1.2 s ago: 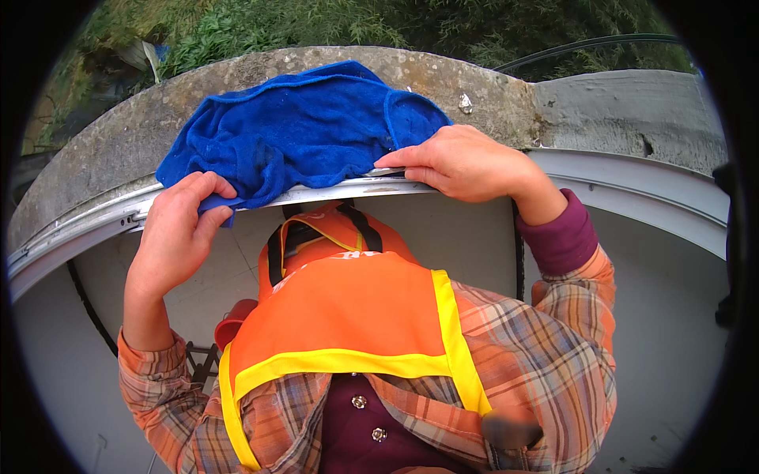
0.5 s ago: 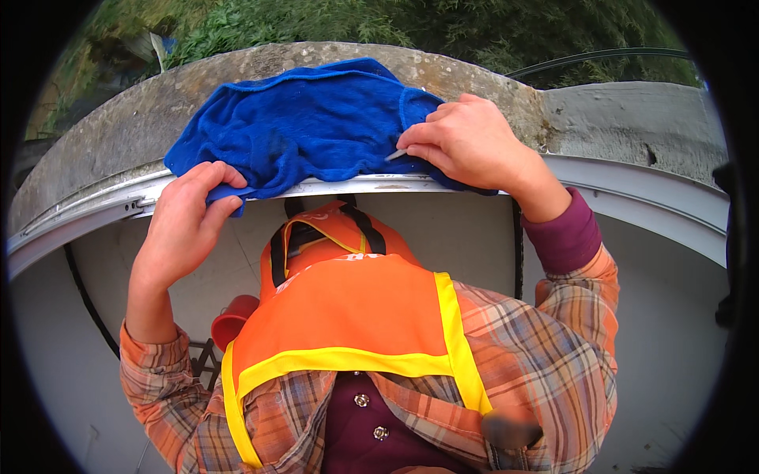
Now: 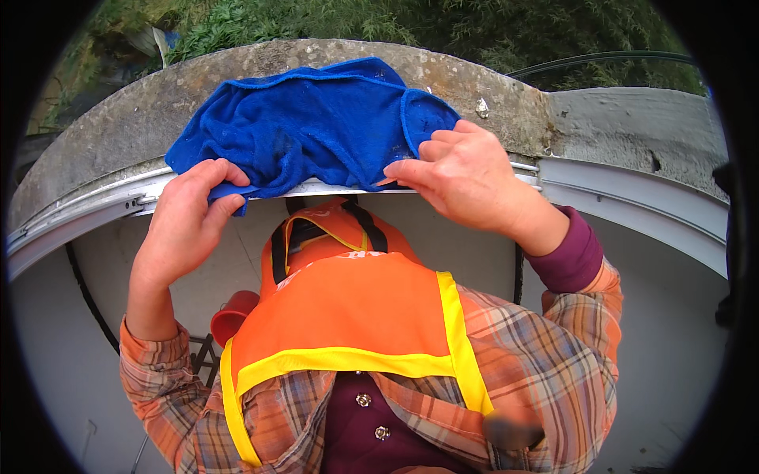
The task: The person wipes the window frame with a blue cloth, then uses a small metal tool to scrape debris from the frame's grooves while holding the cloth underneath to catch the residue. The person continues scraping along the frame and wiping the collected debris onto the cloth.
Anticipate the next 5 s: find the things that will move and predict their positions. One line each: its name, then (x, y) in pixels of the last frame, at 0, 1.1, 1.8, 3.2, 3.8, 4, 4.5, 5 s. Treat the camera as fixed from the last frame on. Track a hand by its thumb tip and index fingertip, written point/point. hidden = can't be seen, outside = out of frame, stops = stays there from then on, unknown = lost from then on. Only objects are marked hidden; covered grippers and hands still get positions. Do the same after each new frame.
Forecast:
blue cloth: (315, 127) (312, 129) (294, 133) (269, 135) (263, 133) (260, 133) (263, 135) (255, 137)
small metal scraper: (389, 181) (409, 183) hidden hidden hidden hidden hidden hidden
blue plastic cleaning tool: (240, 209) (241, 208) hidden (170, 204) (188, 205) (189, 201) (174, 207) (162, 212)
left hand: (235, 199)/(235, 183) (239, 201)/(239, 183) (245, 199)/(242, 188) (177, 211)/(173, 187) (180, 218)/(178, 206) (185, 216)/(180, 202) (171, 221)/(179, 206) (158, 221)/(156, 206)
right hand: (421, 183)/(409, 179) (458, 197)/(425, 174) (357, 216)/(317, 187) (370, 199)/(335, 183) (375, 196)/(334, 183) (376, 195)/(333, 183) (373, 200)/(334, 183) (367, 209)/(338, 185)

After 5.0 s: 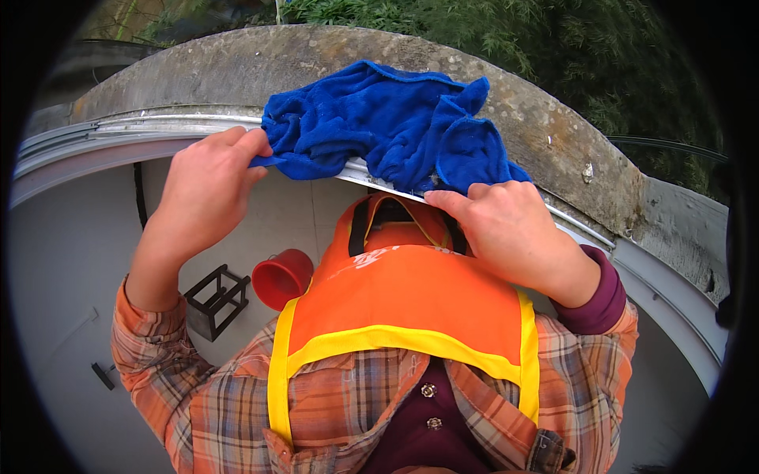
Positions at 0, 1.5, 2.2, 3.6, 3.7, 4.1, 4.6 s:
blue cloth: (382, 126) (373, 125) (361, 118) (493, 140) (493, 140) (487, 135) (541, 143)
small metal scraper: hidden hidden hidden (549, 199) (552, 194) (548, 145) (652, 159)
blue plastic cleaning tool: (263, 161) hidden hidden (418, 107) (400, 101) (415, 69) (397, 46)
left hand: (256, 168)/(259, 154) (311, 158)/(300, 155) (295, 147)/(279, 156) (435, 117)/(433, 107) (426, 142)/(412, 119) (435, 107)/(418, 100) (420, 92)/(405, 84)
right hand: (461, 230)/(443, 198) (386, 205)/(362, 173) (367, 190)/(350, 168) (554, 217)/(553, 192) (552, 216)/(556, 189) (538, 165)/(548, 157) (628, 171)/(626, 173)

